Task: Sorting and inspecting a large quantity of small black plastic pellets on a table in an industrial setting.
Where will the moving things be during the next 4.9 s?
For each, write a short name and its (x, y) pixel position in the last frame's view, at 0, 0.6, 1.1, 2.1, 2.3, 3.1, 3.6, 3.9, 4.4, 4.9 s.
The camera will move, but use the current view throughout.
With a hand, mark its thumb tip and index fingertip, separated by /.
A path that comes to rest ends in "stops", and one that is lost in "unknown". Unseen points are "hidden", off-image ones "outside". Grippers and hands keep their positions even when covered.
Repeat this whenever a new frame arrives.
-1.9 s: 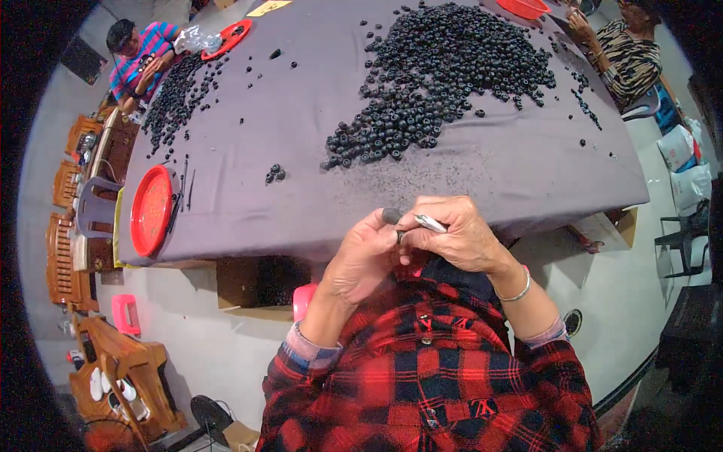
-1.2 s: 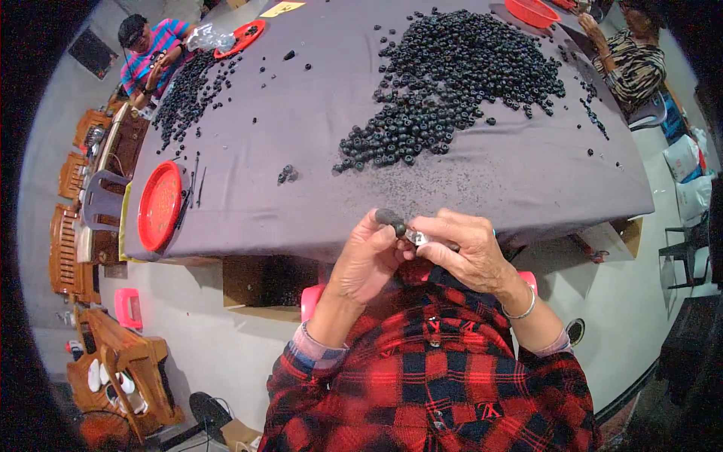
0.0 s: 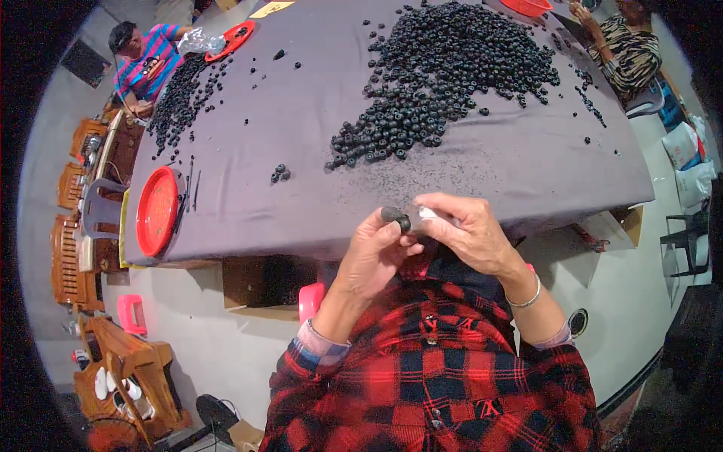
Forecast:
utility knife with blue end: (441, 219) (452, 185) (435, 158) (449, 220) (448, 213) (444, 227) (447, 227) (446, 227) (452, 213) (436, 187)
small black bead: (403, 225) hidden hidden (295, 181) stops
small black bead: hidden hidden hidden (411, 230) (411, 230) (394, 219) (395, 220) (396, 218) (406, 224) (352, 199)
left hand: (395, 224)/(396, 218) (366, 209)/(362, 206) (296, 171)/(285, 167) (402, 226)/(404, 216) (401, 226)/(402, 218) (382, 216)/(383, 213) (383, 219)/(384, 215) (391, 218)/(394, 215) (392, 220)/(396, 218) (370, 219)/(369, 214)
right hand: (424, 224)/(418, 212) (425, 186)/(429, 187) (404, 156)/(413, 151) (413, 235)/(411, 232) (418, 222)/(414, 223) (417, 234)/(410, 218) (417, 231)/(410, 216) (413, 228)/(409, 213) (431, 214)/(421, 205) (415, 187)/(422, 186)

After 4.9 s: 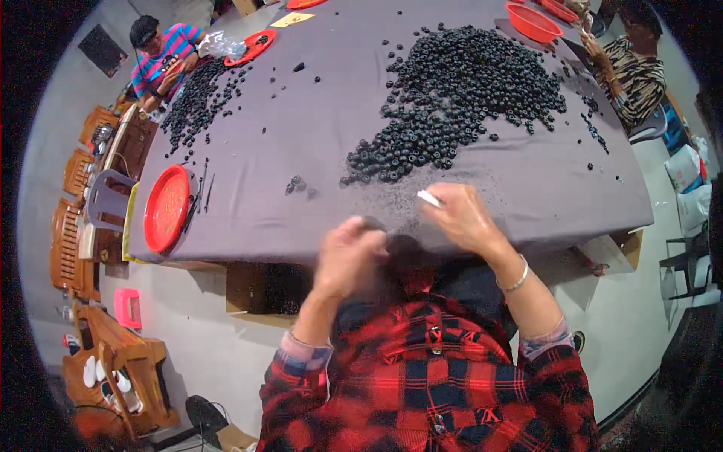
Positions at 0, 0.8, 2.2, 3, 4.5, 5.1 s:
utility knife with blue end: (445, 207) (437, 208) (459, 245) (451, 242) (455, 247) (456, 246)
small black bead: (368, 213) (311, 184) stops
small black bead: hidden (402, 215) (424, 253) (416, 244) (406, 240) (405, 236)
left hand: (381, 235)/(380, 230) (384, 213)/(387, 206) (417, 251)/(418, 231) (405, 242)/(410, 229) (391, 239)/(400, 228) (396, 234)/(399, 230)
right hand: (425, 205)/(432, 205) (408, 223)/(406, 213) (428, 261)/(429, 247) (416, 252)/(415, 242) (426, 255)/(423, 235) (426, 249)/(422, 233)

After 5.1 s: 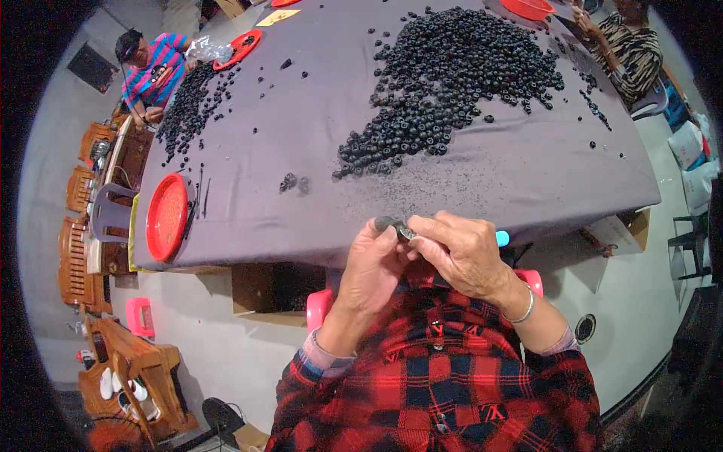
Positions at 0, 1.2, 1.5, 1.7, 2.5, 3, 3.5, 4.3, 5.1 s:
utility knife with blue end: (452, 236) (445, 164) (431, 159) (434, 170) (442, 230) (449, 219) (447, 233) (449, 229) (434, 177)
small black bead: hidden hidden hidden hidden (413, 236) (407, 235) (397, 223) (403, 228) hidden
left hand: (389, 227)/(392, 222) (311, 194)/(310, 195) (301, 179)/(295, 180) (346, 192)/(344, 185) (406, 231)/(406, 225) (399, 233)/(399, 223) (387, 224)/(388, 222) (402, 231)/(404, 228) (344, 198)/(341, 199)
right hand: (421, 240)/(416, 224) (417, 154)/(424, 153) (401, 158)/(406, 153) (408, 172)/(409, 165) (417, 241)/(416, 228) (420, 235)/(410, 230) (419, 240)/(413, 221) (417, 227)/(410, 216) (417, 180)/(426, 183)

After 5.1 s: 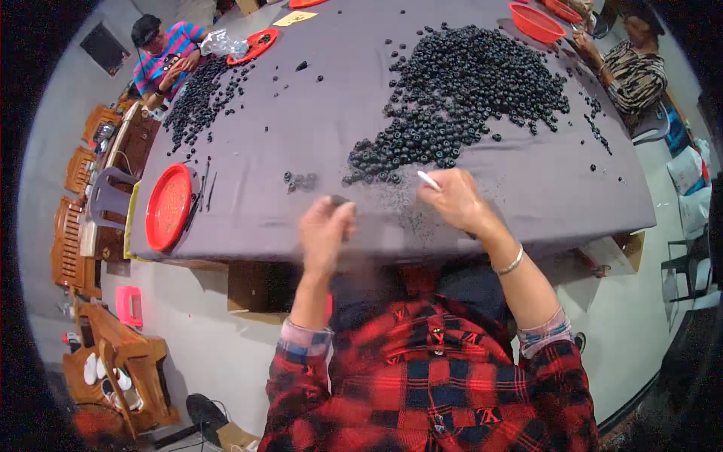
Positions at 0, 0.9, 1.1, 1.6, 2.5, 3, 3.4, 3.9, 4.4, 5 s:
utility knife with blue end: (441, 190) (454, 230) (454, 234) (453, 233) (455, 233) (456, 248) (455, 246) (444, 239) (423, 179) (418, 190)
left hand: (351, 204)/(349, 205) (410, 233)/(414, 225) (410, 236)/(413, 229) (410, 241)/(412, 232) (402, 241)/(402, 234) (395, 236)/(395, 230) (402, 241)/(402, 235) (406, 239)/(408, 231) (336, 200)/(334, 202) (367, 198)/(369, 192)
right hand: (424, 191)/(432, 195) (421, 246)/(418, 233) (422, 249)/(419, 237) (418, 250)/(417, 243) (438, 232)/(430, 224) (428, 251)/(422, 235) (428, 246)/(420, 234) (423, 246)/(419, 238) (402, 176)/(412, 178) (393, 192)/(396, 184)

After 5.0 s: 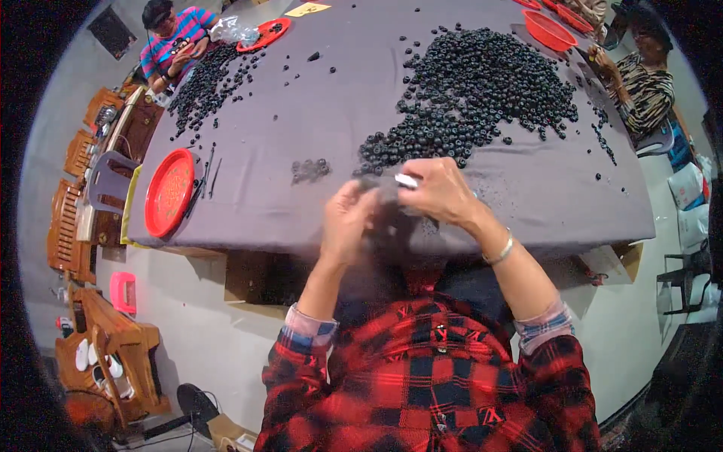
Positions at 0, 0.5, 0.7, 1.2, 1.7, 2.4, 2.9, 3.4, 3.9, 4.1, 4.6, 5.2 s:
utility knife with blue end: (429, 188) (457, 230) (461, 232) (461, 220) (459, 234) (465, 214) (440, 216) (406, 172) (437, 222) (436, 231) stops
small black bead: hidden (427, 234) (427, 238) (417, 230) (409, 225) (412, 229) (407, 228) hidden hidden hidden hidden hidden
left hand: (378, 192)/(380, 186) (420, 230)/(424, 220) (421, 235)/(423, 223) (412, 227)/(412, 220) (397, 223)/(399, 218) (404, 223)/(407, 221) (401, 226)/(405, 218) (319, 170)/(312, 168) (396, 218)/(402, 211) (391, 216)/(400, 210) (393, 223)/(400, 210) (391, 229)/(400, 215)
right hand: (404, 188)/(407, 180) (431, 243)/(431, 229) (432, 245)/(431, 234) (439, 223)/(434, 219) (431, 237)/(426, 219) (448, 210)/(443, 198) (416, 216)/(421, 221) (378, 169)/(383, 166) (403, 233)/(413, 220) (403, 234)/(413, 223) (410, 241)/(416, 229) (411, 241)/(408, 239)

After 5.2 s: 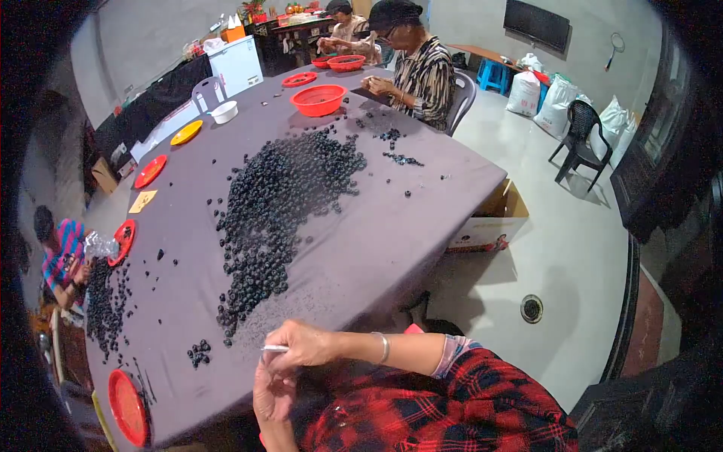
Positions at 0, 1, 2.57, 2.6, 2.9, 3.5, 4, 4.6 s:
utility knife with blue end: (287, 349) (289, 341) (297, 345) (297, 345) (303, 335) (267, 340) (250, 323) (288, 346)
left hand: (264, 366)/(268, 351) (269, 363)/(276, 346) (261, 365)/(261, 358) (261, 365)/(261, 360) (262, 360)/(263, 356) (256, 363)/(259, 354) (209, 348)/(205, 352) (272, 358)/(270, 353)
right hand: (274, 368)/(273, 368) (277, 361)/(280, 363) (281, 363)/(273, 356) (281, 363)/(272, 356) (279, 344)/(277, 338) (258, 357)/(266, 356) (233, 338)/(235, 331) (281, 359)/(275, 351)

